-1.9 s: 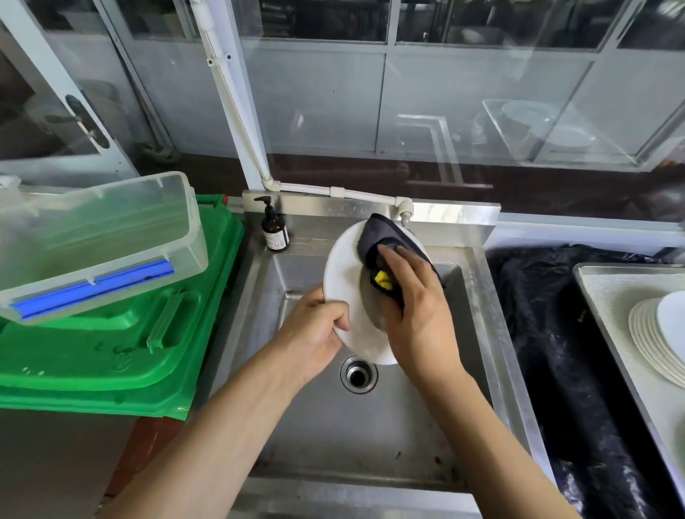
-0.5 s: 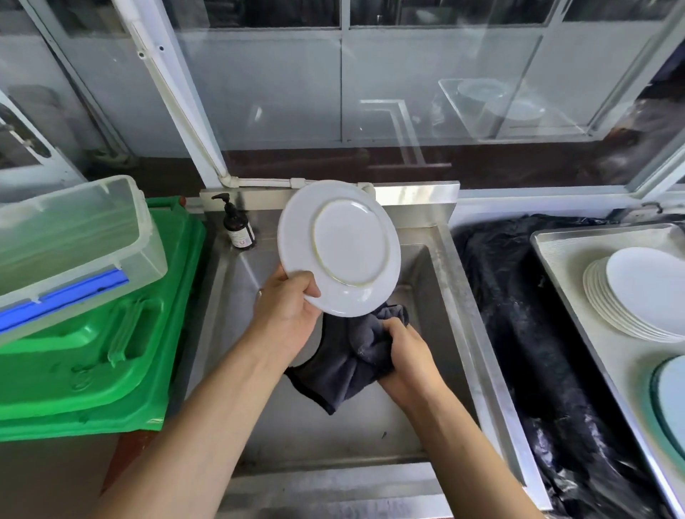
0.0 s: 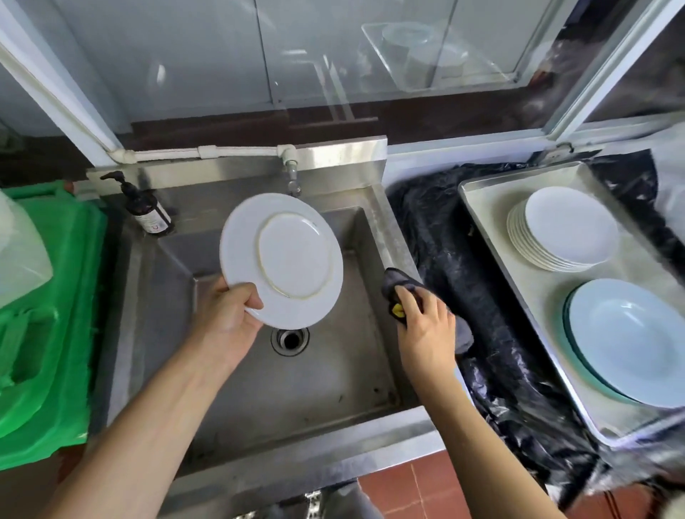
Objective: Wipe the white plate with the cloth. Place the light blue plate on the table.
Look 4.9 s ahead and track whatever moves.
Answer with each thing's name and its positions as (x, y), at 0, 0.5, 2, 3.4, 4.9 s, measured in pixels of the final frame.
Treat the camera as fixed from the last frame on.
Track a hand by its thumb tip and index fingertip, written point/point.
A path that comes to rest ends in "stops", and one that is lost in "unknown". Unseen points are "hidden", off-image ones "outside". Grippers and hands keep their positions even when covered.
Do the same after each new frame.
white plate: (281, 261) (311, 269) (354, 296) (544, 241) (535, 220)
dark gray cloth: (422, 308) (430, 330) (420, 341) stops
left hand: (258, 308)/(264, 279) (298, 307)/(305, 289) (281, 299)/(282, 260) (538, 233)/(545, 208) (600, 345)/(587, 326)
right hand: (404, 324)/(404, 294) (395, 317)/(403, 299) (416, 303)/(410, 294) (629, 230)/(615, 226) outside

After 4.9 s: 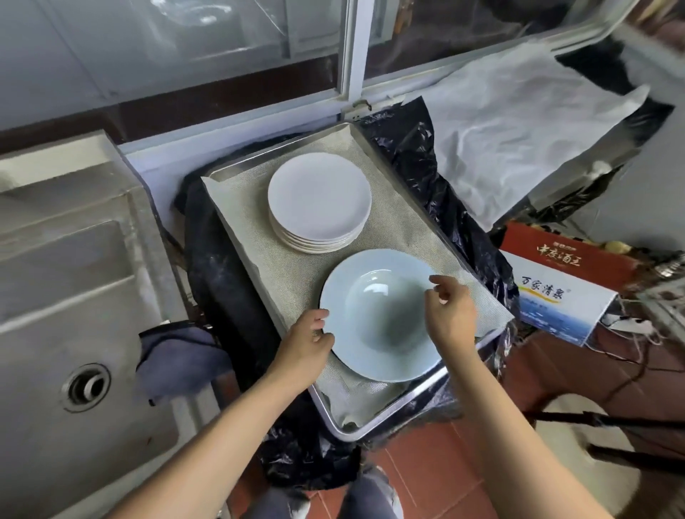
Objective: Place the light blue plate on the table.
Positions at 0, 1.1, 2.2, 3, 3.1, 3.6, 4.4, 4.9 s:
stack of light blue plates: (385, 315) (385, 318) outside hidden hidden hidden hidden hidden
left hand: (328, 336)/(325, 314) (365, 331)/(324, 329) outside unknown
right hand: (432, 294)/(432, 280) (411, 298)/(429, 277) outside unknown

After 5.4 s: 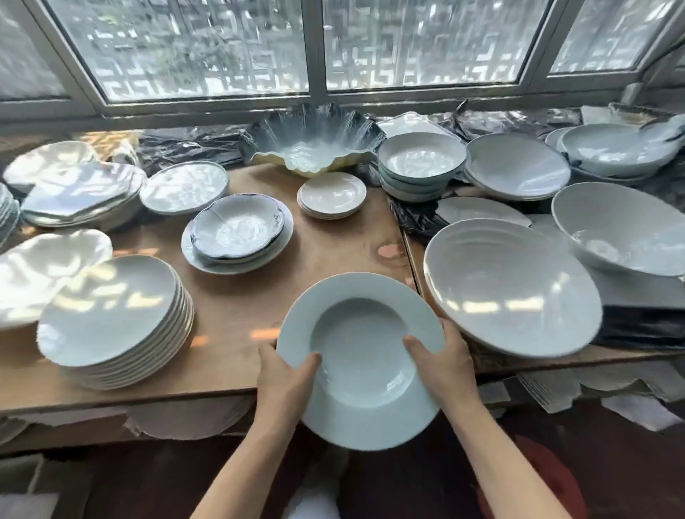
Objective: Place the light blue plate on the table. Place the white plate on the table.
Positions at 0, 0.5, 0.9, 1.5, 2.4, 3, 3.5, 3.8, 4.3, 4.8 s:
stack of light blue plates: (361, 360) (347, 268) (351, 252) (350, 237) (373, 218) hidden hidden hidden hidden hidden
left hand: (315, 347)/(287, 338) (319, 268)/(302, 259) (327, 253)/(312, 250) (328, 246)/(315, 227) (512, 260)/(526, 241) outside unknown
right hand: (404, 331)/(420, 317) (383, 271)/(394, 268) (383, 257)/(396, 257) (381, 243)/(399, 229) (551, 280)/(574, 260) outside unknown

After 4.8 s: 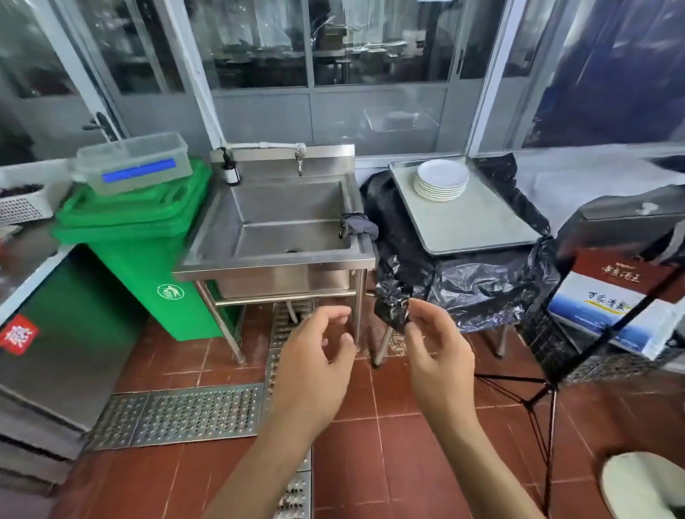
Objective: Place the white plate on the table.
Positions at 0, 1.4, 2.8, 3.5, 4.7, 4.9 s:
white plate: (443, 172) (443, 172) (444, 177) (403, 154) (168, 328) (102, 435)
stack of white plates: (441, 181) (441, 181) (443, 180) (403, 158) (173, 330) (109, 436)
left hand: (351, 329)/(358, 306) (438, 176)/(440, 169) (435, 171)/(421, 181) (394, 153)/(384, 155) (157, 344)/(143, 376) (88, 467)/(80, 514)
right hand: (413, 322)/(410, 302) (473, 168)/(472, 163) (452, 170)/(457, 175) (409, 147)/(413, 148) (158, 299)/(156, 298) (81, 402)/(65, 404)

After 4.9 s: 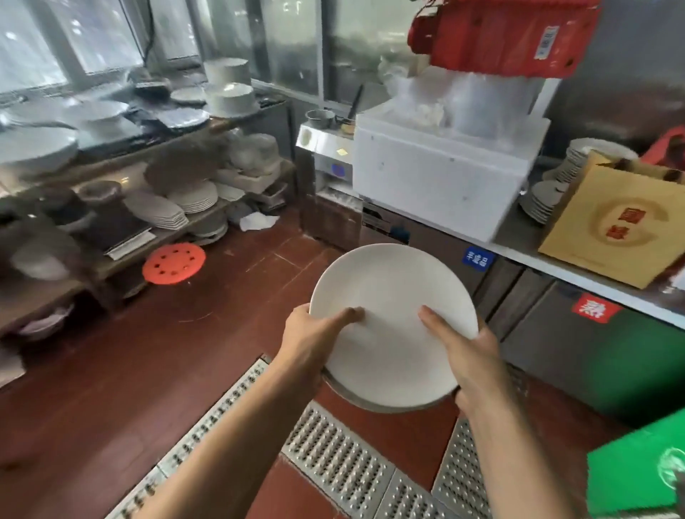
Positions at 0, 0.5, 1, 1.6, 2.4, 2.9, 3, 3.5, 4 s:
white plate: (393, 325) (193, 265) outside outside outside outside outside outside outside
stack of white plates: (393, 330) (197, 269) outside outside outside outside outside outside outside
left hand: (361, 311)/(343, 308) (160, 272)/(147, 280) outside outside outside outside outside outside outside
right hand: (420, 313)/(433, 308) (207, 249)/(224, 241) (24, 213)/(42, 207) outside outside outside outside outside outside

